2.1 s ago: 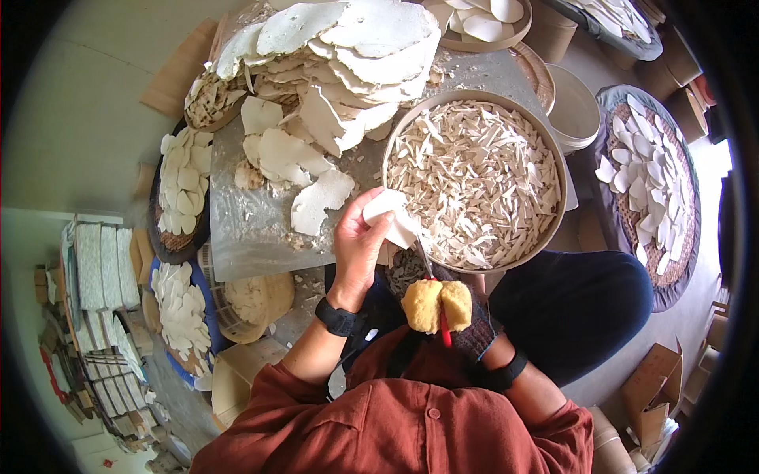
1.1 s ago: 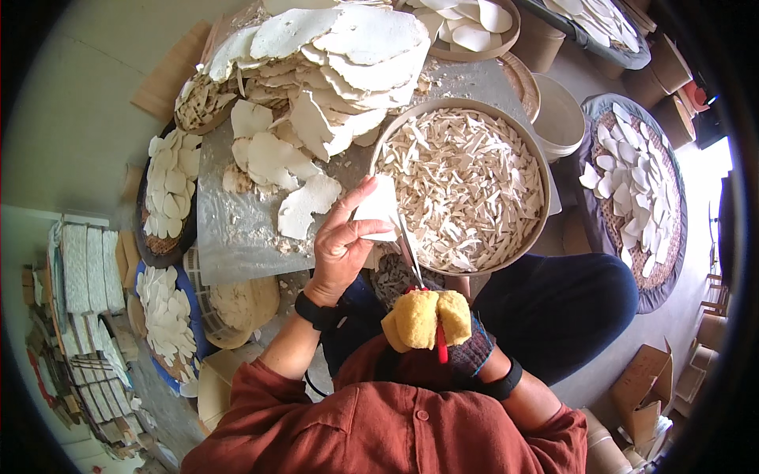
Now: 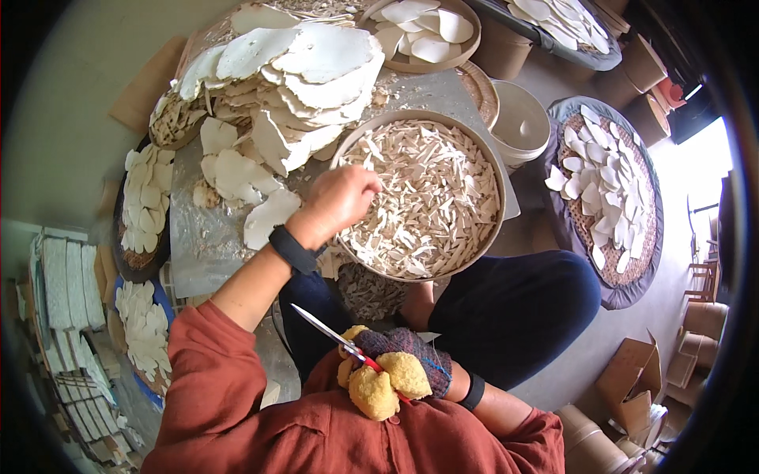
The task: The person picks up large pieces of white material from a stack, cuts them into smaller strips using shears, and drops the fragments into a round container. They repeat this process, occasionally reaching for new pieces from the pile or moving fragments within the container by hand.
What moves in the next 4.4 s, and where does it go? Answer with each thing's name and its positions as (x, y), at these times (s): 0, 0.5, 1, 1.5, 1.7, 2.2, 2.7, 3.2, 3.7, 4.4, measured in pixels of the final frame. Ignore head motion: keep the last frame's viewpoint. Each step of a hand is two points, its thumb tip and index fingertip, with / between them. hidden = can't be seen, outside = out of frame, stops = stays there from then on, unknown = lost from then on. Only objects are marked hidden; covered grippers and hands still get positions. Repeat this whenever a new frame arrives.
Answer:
shears with yellow padded red handles: (366, 360) (356, 363) (355, 359) (352, 335) (357, 319) (393, 282) (384, 292) (386, 293) (389, 288) (394, 300)
notched oblong white slice: (270, 217) (270, 217) (270, 217) (278, 212) (261, 207) (306, 244) (315, 229) (325, 225) (339, 229) (348, 230)
left hand: (372, 192)/(379, 187) (338, 275)/(337, 263) (345, 223)/(341, 227) (267, 242)/(256, 219) (246, 235)/(245, 227) (278, 247)/(278, 229) (300, 231)/(277, 213) (326, 232)/(291, 203) (337, 237)/(308, 195) (344, 236)/(337, 201)
right hand: (361, 362)/(348, 354) (347, 365)/(336, 356) (344, 357)/(332, 355) (352, 347)/(343, 333) (356, 332)/(349, 320) (397, 296)/(383, 290) (395, 295)/(378, 282) (398, 290)/(387, 274) (420, 277)/(386, 273) (396, 309)/(385, 292)

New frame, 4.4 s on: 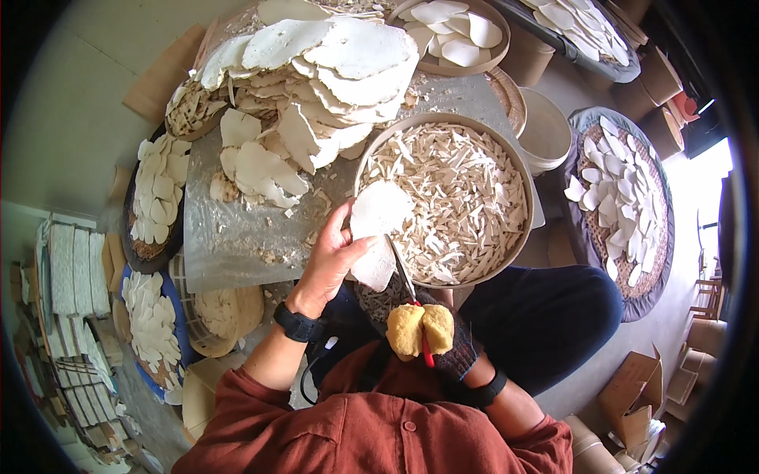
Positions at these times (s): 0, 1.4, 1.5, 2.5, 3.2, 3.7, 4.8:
shears with yellow padded red handles: (416, 306) (415, 322) (420, 313) (421, 294) (413, 305) (401, 302) (366, 302)
notched oblong white slice: (377, 232) (373, 248) (376, 227) (369, 264) (354, 269) (337, 274) (298, 260)
left hand: (373, 238)/(365, 202) (360, 236)/(358, 222) (357, 233)/(355, 218) (344, 297)/(341, 256) (327, 295)/(327, 257) (308, 303)/(312, 263) (288, 259)/(257, 235)
right hand: (419, 314)/(408, 297) (423, 349)/(407, 331) (435, 335)/(415, 322) (442, 291)/(415, 281) (413, 318)/(401, 298) (394, 319)/(386, 299) (370, 323)/(356, 308)

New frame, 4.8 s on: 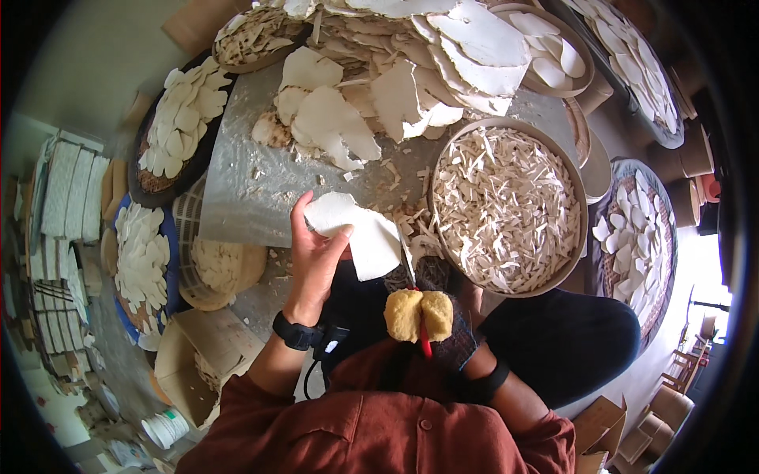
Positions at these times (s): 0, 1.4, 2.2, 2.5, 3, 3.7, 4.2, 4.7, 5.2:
shears with yellow padded red handles: (416, 292) (431, 311) (438, 293) (436, 287) (440, 288) (440, 295) (430, 296) (409, 299) (394, 302)
notched oblong white slice: (356, 231) (347, 218) (363, 208) (400, 256) (405, 258) (387, 266) (352, 243) hidden hidden
left hand: (345, 228)/(309, 192) (347, 231)/(353, 209) (350, 230)/(351, 221) (386, 279)/(379, 240) (388, 276)/(385, 234) (371, 275)/(383, 239) (335, 230)/(324, 195) (141, 210)/(139, 201) (259, 148)/(247, 145)
right hand: (418, 315)/(403, 297) (430, 338)/(414, 314) (456, 307)/(429, 297) (453, 299)/(424, 289) (444, 299)/(433, 282) (474, 301)/(416, 294) (438, 309)/(417, 296) (409, 330)/(404, 306) (398, 329)/(395, 301)

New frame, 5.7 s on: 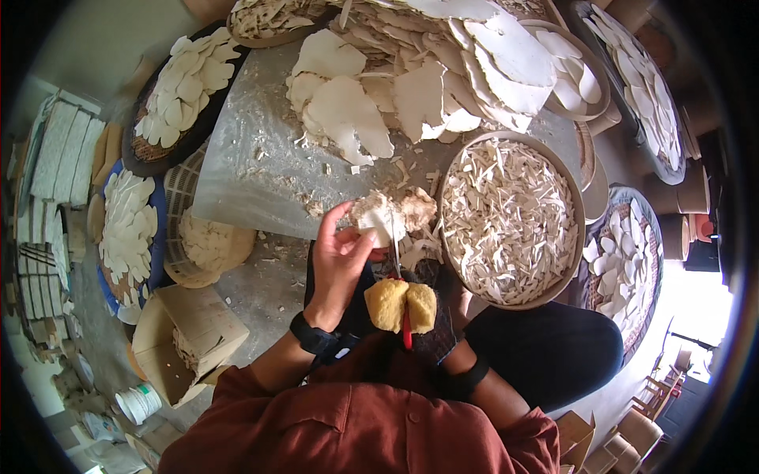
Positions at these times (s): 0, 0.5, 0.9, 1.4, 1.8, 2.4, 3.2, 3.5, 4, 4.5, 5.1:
shears with yellow padded red handles: (400, 282) (411, 286) (406, 283) (407, 282) (411, 283) (402, 287) (372, 343) (371, 341) (379, 337) (379, 336) (411, 295)
small brown-edged white piece: (382, 218) (381, 218) (390, 225) (386, 234) (386, 227) (387, 230) hidden hidden hidden hidden hidden
large split white slice: (350, 118) (350, 118) (350, 118) (350, 118) (350, 118) (350, 118) (350, 118) (350, 118) (350, 118) (352, 120) (351, 187)
left hand: (372, 232)/(353, 200) (380, 227)/(364, 199) (376, 224)/(374, 203) (381, 233)/(381, 217) (380, 222)/(376, 211) (369, 230)/(367, 222) (383, 228)/(373, 231) (352, 170)/(346, 166) (303, 133)/(297, 130) (346, 110)/(320, 90) (321, 211)/(288, 166)
right hand: (410, 298)/(395, 279) (404, 311)/(397, 289) (402, 308)/(398, 282) (399, 309)/(392, 290) (411, 307)/(400, 290) (396, 317)/(388, 296) (378, 371)/(370, 336) (376, 368)/(370, 333) (380, 361)/(376, 329) (378, 360)/(371, 324) (403, 319)/(396, 305)

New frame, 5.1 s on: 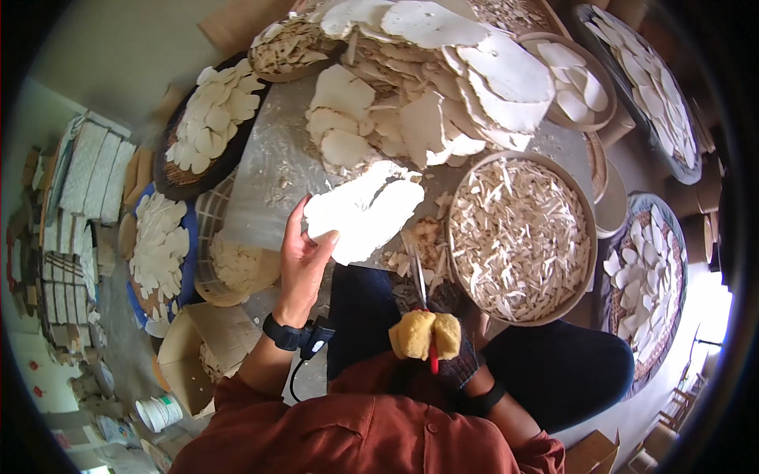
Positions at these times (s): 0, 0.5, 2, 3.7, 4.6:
shears with yellow padded red handles: (425, 313) (431, 307) (439, 288) (429, 298) (423, 309)
large split white slice: (362, 212) (406, 239) (389, 275) (401, 228) (375, 236)
left hand: (337, 234)/(308, 194) (387, 261)/(361, 223) (379, 292)/(360, 244) (388, 237)/(372, 200) (366, 257)/(368, 246)
right hand: (417, 336)/(411, 322) (449, 318)/(417, 309) (446, 315)/(424, 290) (422, 324)/(413, 307) (414, 345)/(401, 319)

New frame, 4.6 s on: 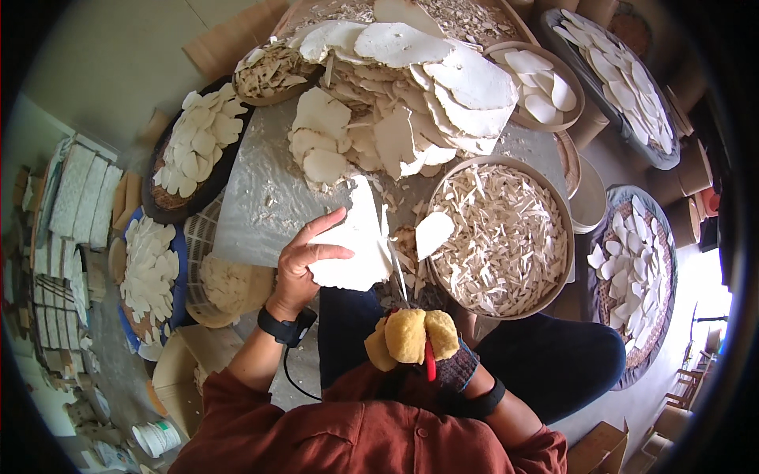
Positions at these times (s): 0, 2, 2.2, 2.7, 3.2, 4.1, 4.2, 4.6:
shears with yellow padded red handles: (408, 312) (437, 316) (444, 320) (456, 320) (454, 324) (440, 331) (439, 330) (440, 337)
large split white slice: (355, 241) (400, 281) (406, 291) (434, 274) (423, 267) (394, 220) (401, 224) (394, 235)
left hand: (348, 264)/(350, 252) (395, 276)/(405, 244) (403, 284)/(419, 254) (405, 260)/(393, 228) (421, 268)/(412, 234) (384, 240)/(391, 241) (388, 244)/(396, 247) (370, 243)/(377, 238)
right hand: (402, 346)/(387, 322) (436, 327)/(421, 319) (435, 338)/(429, 319) (476, 318)/(446, 315) (453, 338)/(441, 325) (434, 367)/(425, 341) (431, 367)/(423, 341) (426, 370)/(426, 344)

